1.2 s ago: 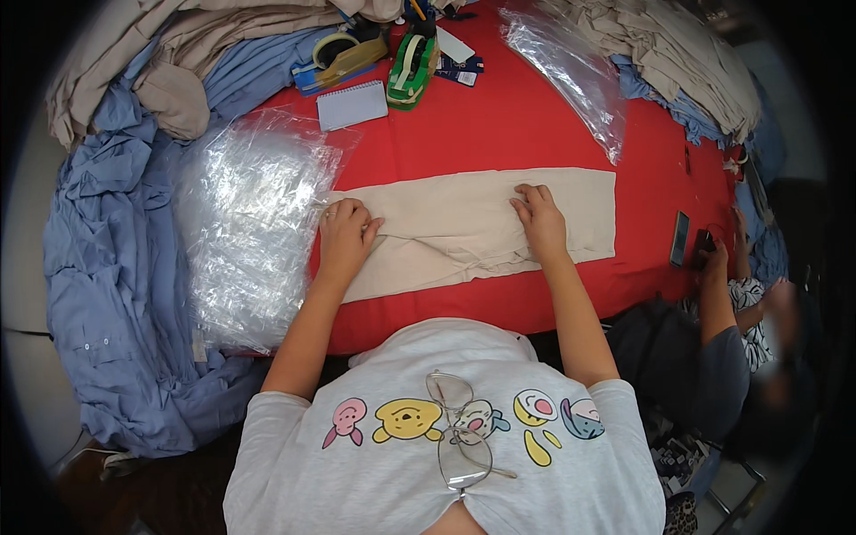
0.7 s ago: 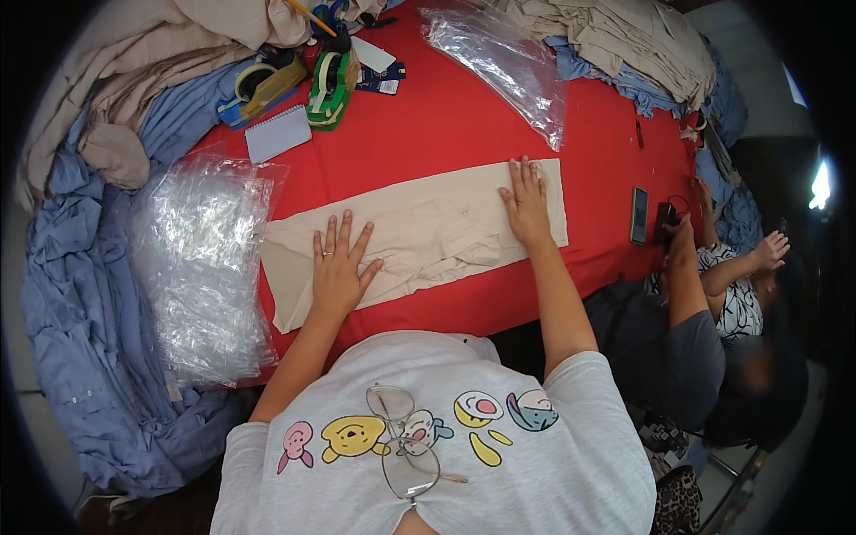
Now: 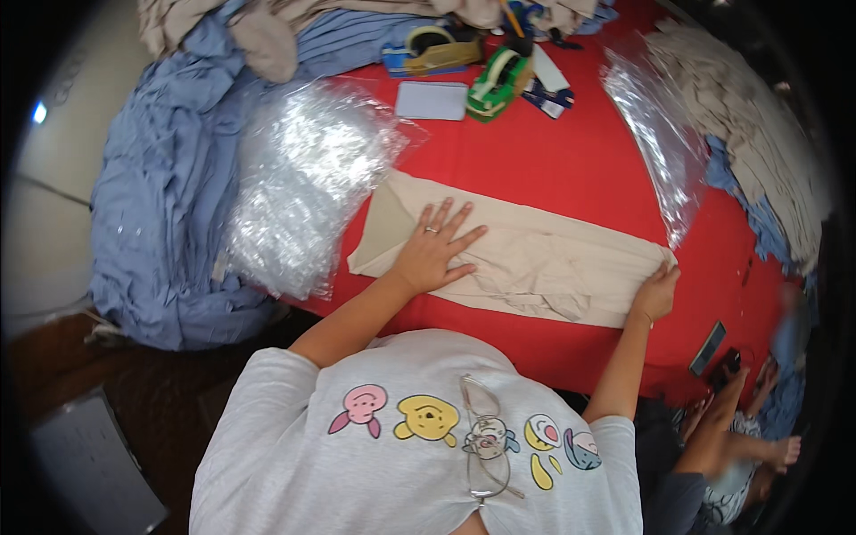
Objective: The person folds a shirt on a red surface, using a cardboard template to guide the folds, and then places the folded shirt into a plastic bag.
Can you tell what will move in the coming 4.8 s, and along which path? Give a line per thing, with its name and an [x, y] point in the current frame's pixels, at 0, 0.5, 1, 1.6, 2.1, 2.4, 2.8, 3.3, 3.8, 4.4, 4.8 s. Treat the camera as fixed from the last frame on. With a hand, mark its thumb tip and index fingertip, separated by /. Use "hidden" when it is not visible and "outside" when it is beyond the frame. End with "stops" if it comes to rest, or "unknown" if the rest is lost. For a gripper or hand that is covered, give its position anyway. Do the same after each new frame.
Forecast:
beige shirt: [511, 257] [494, 252] [517, 254] [524, 257] [497, 252] [495, 250] [482, 249] [427, 230] [428, 232] [425, 238] [420, 239]
left hand: [475, 267]/[485, 227] [464, 236]/[448, 190] [489, 258]/[486, 208] [545, 315]/[574, 282] [521, 262]/[529, 257] [539, 299]/[554, 277] [508, 262]/[529, 244] [389, 229]/[407, 221] [369, 235]/[362, 217] [380, 262]/[388, 260] [380, 274]/[383, 275]
right hand: [662, 261]/[668, 269] [512, 248]/[528, 212] [641, 266]/[667, 265] [647, 276]/[648, 272] [557, 282]/[575, 261] [606, 282]/[618, 281] [591, 276]/[606, 262] [412, 275]/[404, 233] [442, 255]/[447, 211] [389, 178]/[401, 173] [385, 175]/[402, 182]

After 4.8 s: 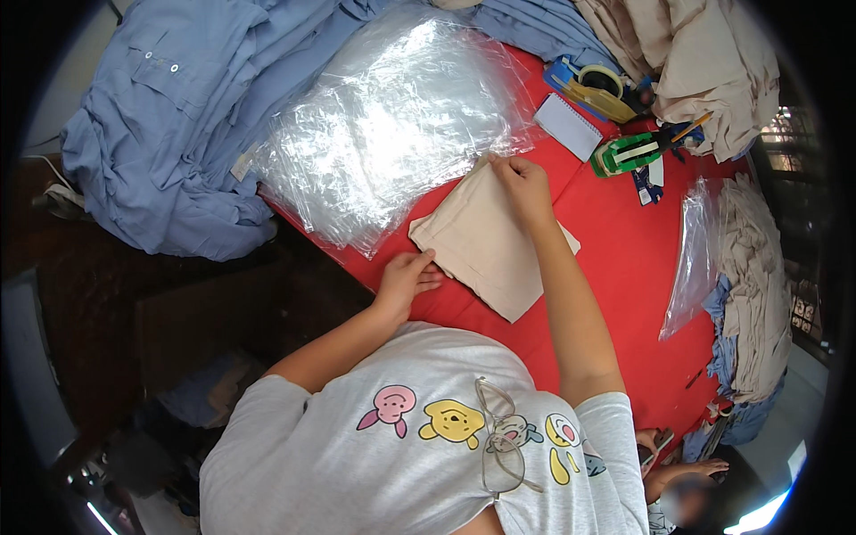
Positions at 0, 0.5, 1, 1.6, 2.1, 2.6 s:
beige shirt: [492, 241] [499, 240] [499, 235] [500, 236] [498, 238] [565, 300]
left hand: [432, 252]/[429, 253] [463, 240]/[450, 214] [487, 256]/[501, 225] unknown
right hand: [493, 163]/[501, 178] [493, 169]/[499, 168] [527, 207]/[548, 178] [526, 261]/[565, 251] [523, 258]/[527, 251] [532, 354]/[538, 320]

